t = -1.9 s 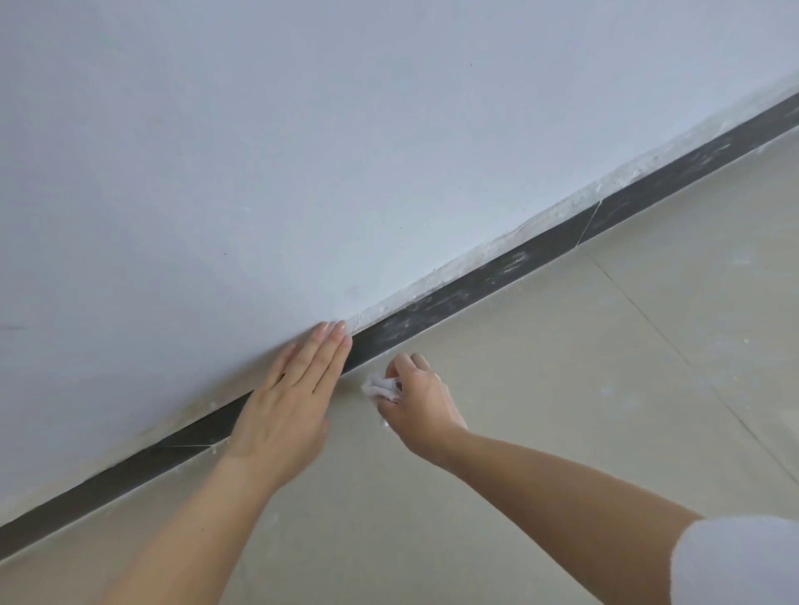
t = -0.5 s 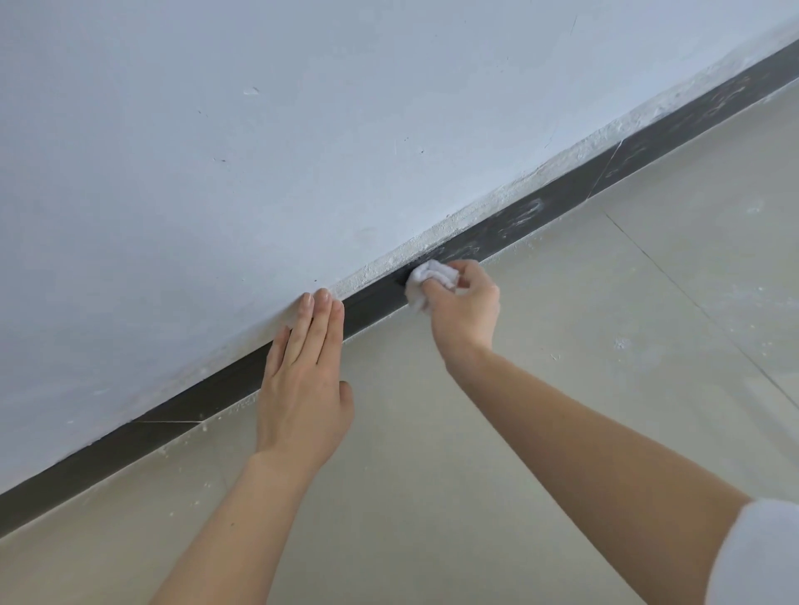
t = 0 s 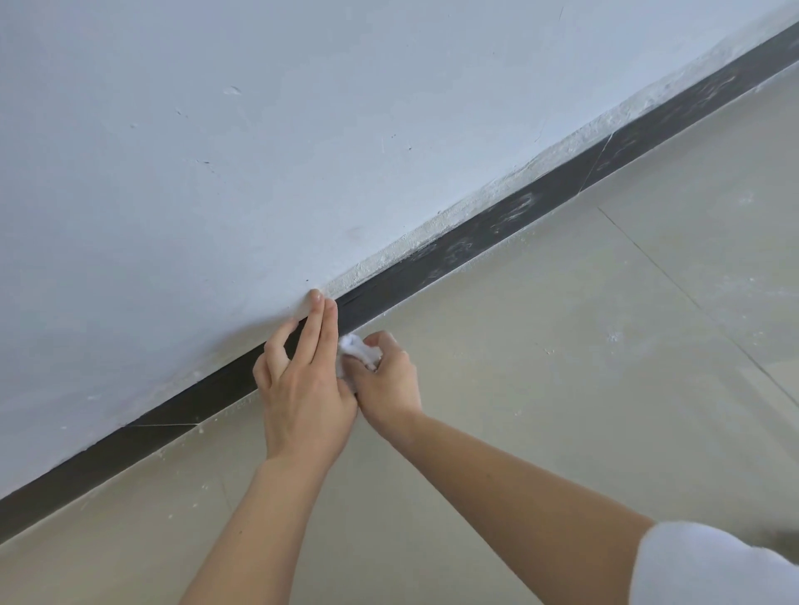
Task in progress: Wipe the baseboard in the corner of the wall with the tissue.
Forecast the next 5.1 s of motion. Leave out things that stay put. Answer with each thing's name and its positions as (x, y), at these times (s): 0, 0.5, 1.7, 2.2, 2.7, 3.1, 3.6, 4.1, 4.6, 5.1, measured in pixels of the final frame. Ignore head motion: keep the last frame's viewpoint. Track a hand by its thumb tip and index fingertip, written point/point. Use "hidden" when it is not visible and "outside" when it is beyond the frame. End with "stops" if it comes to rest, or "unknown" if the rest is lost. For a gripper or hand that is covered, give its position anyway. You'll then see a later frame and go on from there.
crumpled white tissue: (357, 354) (454, 274) (477, 258) (442, 276) (451, 269) (544, 211) (485, 259) (551, 214) (603, 173) (597, 169)
left hand: (326, 379)/(328, 305) (322, 384)/(326, 305) (330, 381)/(326, 307) (329, 376)/(326, 305) (395, 339)/(389, 262) (417, 305)/(414, 257) (409, 318)/(415, 258) (415, 313)/(419, 255) (418, 313)/(417, 253) (419, 334)/(418, 263)
right hand: (354, 358)/(359, 358) (453, 271)/(462, 263) (478, 257)/(486, 254) (446, 276)/(454, 273) (455, 271)/(466, 271) (551, 211)/(553, 206) (488, 251)/(498, 257) (551, 205)/(564, 211) (612, 157)/(626, 170) (607, 150)/(621, 157)

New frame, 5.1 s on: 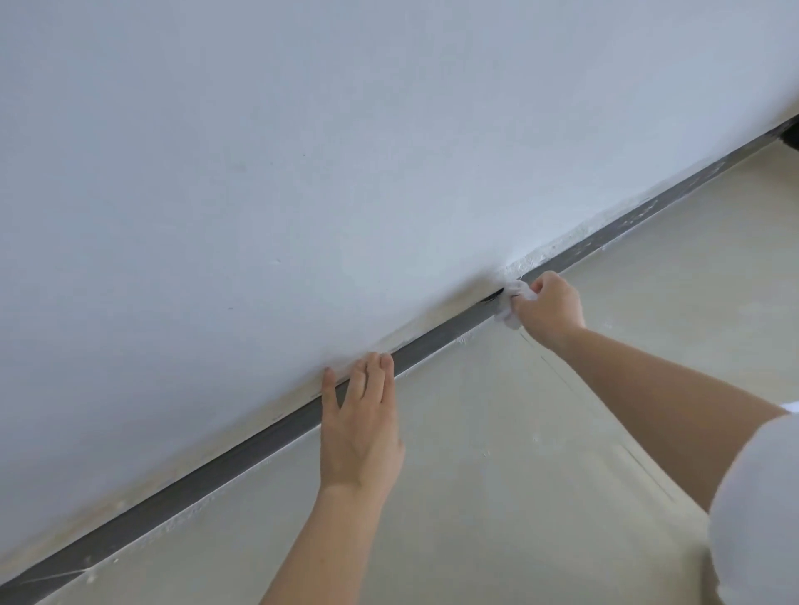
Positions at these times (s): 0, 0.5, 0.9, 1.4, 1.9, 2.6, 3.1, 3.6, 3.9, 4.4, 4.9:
crumpled white tissue: (514, 302) (554, 314) (555, 313) (521, 315) (513, 305) (518, 300) (549, 293) (566, 264) (549, 290) (594, 256) (541, 294)
left hand: (375, 443)/(375, 373) (374, 410)/(358, 384) (499, 299)/(489, 305) (521, 332)/(517, 291) (528, 313)/(525, 282) (519, 332)/(523, 281) (511, 306)/(517, 252) (509, 300)/(520, 244) (517, 336)/(518, 281) (524, 331)/(517, 291) (524, 320)/(521, 292)
right hand: (521, 289)/(531, 296) (552, 301)/(557, 295) (553, 298)/(558, 297) (528, 312)/(525, 322) (519, 302)/(519, 315) (520, 299)/(531, 303) (552, 292)/(560, 300) (571, 261)/(575, 269) (554, 291)/(558, 300) (600, 258)/(602, 262) (544, 296)/(548, 296)

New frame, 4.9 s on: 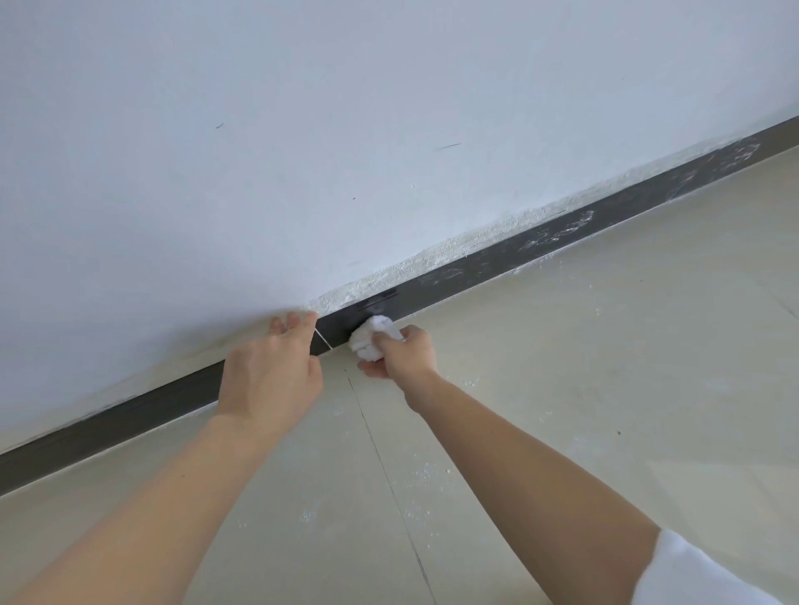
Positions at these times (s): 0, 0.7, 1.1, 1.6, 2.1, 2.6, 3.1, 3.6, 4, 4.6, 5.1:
crumpled white tissue: (373, 337) (344, 345) (442, 290) (401, 312) (462, 312) (480, 282) (465, 291) (554, 248) (446, 297) (493, 288) (548, 253)
left hand: (286, 385)/(297, 346) (296, 345)/(302, 306) (282, 384)/(297, 343) (328, 361)/(343, 309) (387, 319)/(406, 268) (429, 297)/(450, 242) (425, 291)/(449, 240) (411, 287)/(444, 239) (413, 285)/(454, 240) (417, 287)/(453, 241) (421, 275)/(440, 241)
right hand: (379, 340)/(383, 341) (346, 350)/(363, 358) (445, 285)/(462, 298) (411, 313)/(427, 324) (467, 302)/(481, 309) (486, 283)/(501, 288) (463, 296)/(485, 300) (558, 251)/(574, 260) (448, 300)/(465, 301) (494, 288)/(509, 296) (551, 250)/(569, 267)

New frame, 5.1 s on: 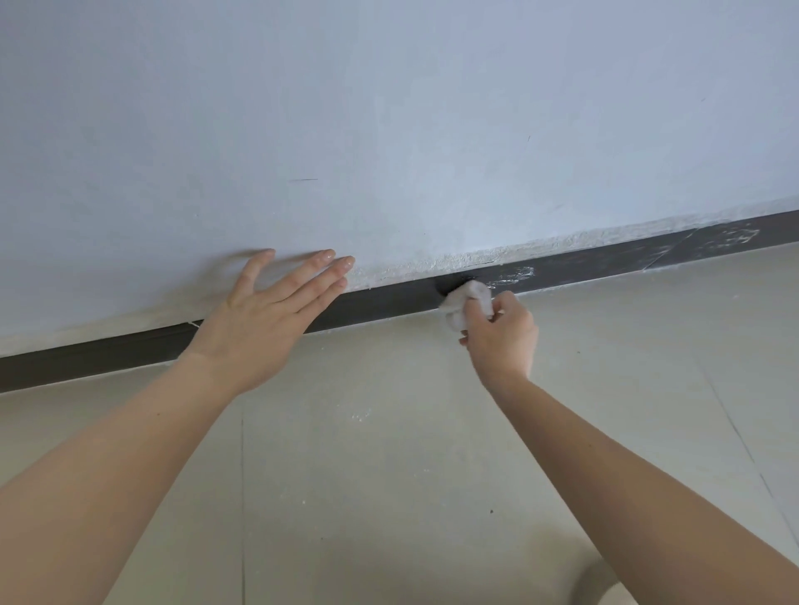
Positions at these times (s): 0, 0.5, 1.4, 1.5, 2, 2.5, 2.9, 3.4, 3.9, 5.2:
crumpled white tissue: (466, 303) (318, 328) (474, 300) (511, 294) (432, 302) (461, 298) (475, 294) (445, 297) (550, 295) (595, 265)
left hand: (284, 304)/(336, 269) (258, 295)/(325, 260) (346, 332)/(388, 277) (343, 333)/(386, 279) (355, 342)/(391, 284) (374, 312)/(381, 294) (367, 319)/(382, 294) (381, 320)/(392, 284) (394, 322)/(386, 305) (464, 294)/(496, 248)
right hand: (471, 301)/(483, 324) (325, 323)/(339, 340) (483, 299)/(495, 308) (522, 291)/(529, 303) (440, 297)/(456, 306) (467, 292)/(485, 298) (484, 287)/(500, 299) (451, 289)/(471, 299) (552, 290)/(572, 306) (602, 265)/(604, 268)

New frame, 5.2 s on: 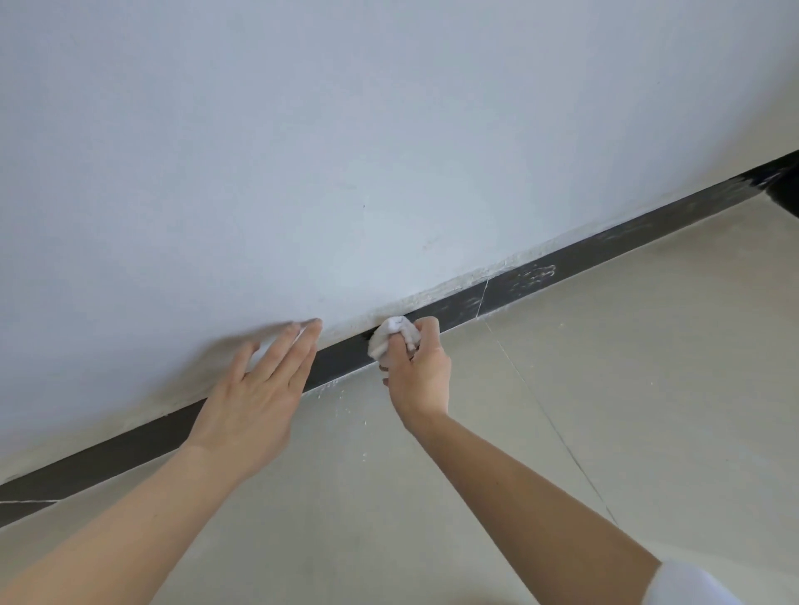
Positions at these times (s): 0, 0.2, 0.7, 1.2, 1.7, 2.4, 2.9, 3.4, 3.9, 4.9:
crumpled white tissue: (393, 338) (430, 325) (358, 376) (514, 304) (475, 307) (550, 271) (505, 325) (576, 283) (539, 286) (520, 303)
left hand: (267, 398)/(294, 343) (276, 393)/(297, 341) (280, 391)/(294, 353) (301, 380)/(302, 373) (384, 356)/(398, 307) (419, 335)/(427, 293) (439, 335)/(459, 292) (494, 288)/(535, 251) (514, 270)/(538, 258) (511, 271)/(540, 254)
right hand: (400, 336)/(402, 340) (438, 323)/(441, 325) (364, 373)/(370, 377) (514, 306)/(522, 304) (485, 303)/(493, 305) (565, 276)/(567, 272) (514, 326)/(512, 325) (578, 287)/(574, 294) (550, 295)/(545, 286) (533, 301)/(531, 299)

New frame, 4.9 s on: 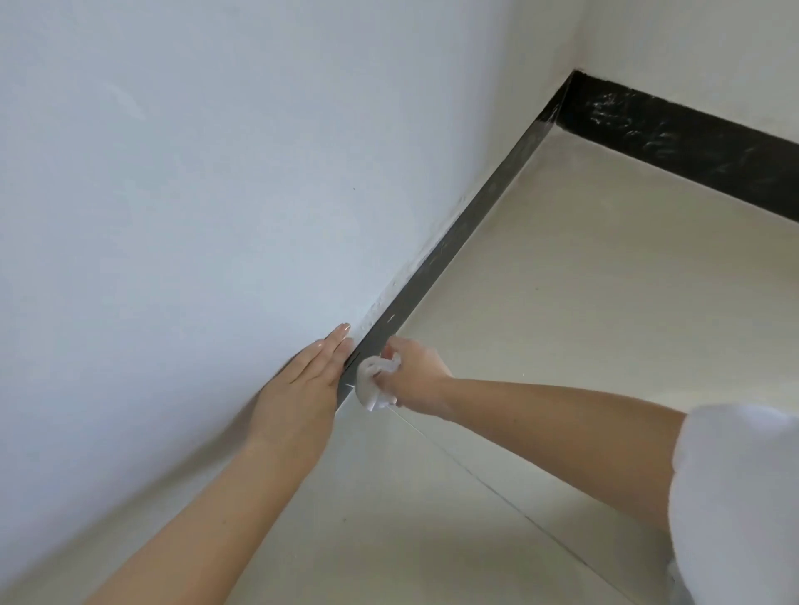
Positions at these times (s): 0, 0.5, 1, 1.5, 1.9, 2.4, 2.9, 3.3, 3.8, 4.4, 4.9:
crumpled white tissue: (375, 380) (438, 283) (383, 353) (470, 244) (425, 291) (449, 297) (421, 309) (488, 236) (457, 259) (450, 278) (509, 209)
left hand: (334, 395)/(362, 341) (334, 393)/(332, 377) (350, 395)/(337, 378) (384, 366)/(374, 311) (378, 365)/(373, 310) (360, 357)/(369, 296) (351, 350)/(360, 283) (383, 333)/(394, 271) (424, 216)/(456, 155) (424, 216)/(454, 154) (427, 220)/(450, 161)
right hand: (385, 372)/(384, 369) (441, 281)/(446, 276) (384, 347)/(391, 343) (476, 242)/(480, 236) (428, 282)/(432, 280) (451, 290)/(458, 291) (428, 308)/(432, 298) (498, 239)/(501, 233) (460, 251)/(465, 249) (456, 270)/(463, 268) (510, 203)/(521, 201)

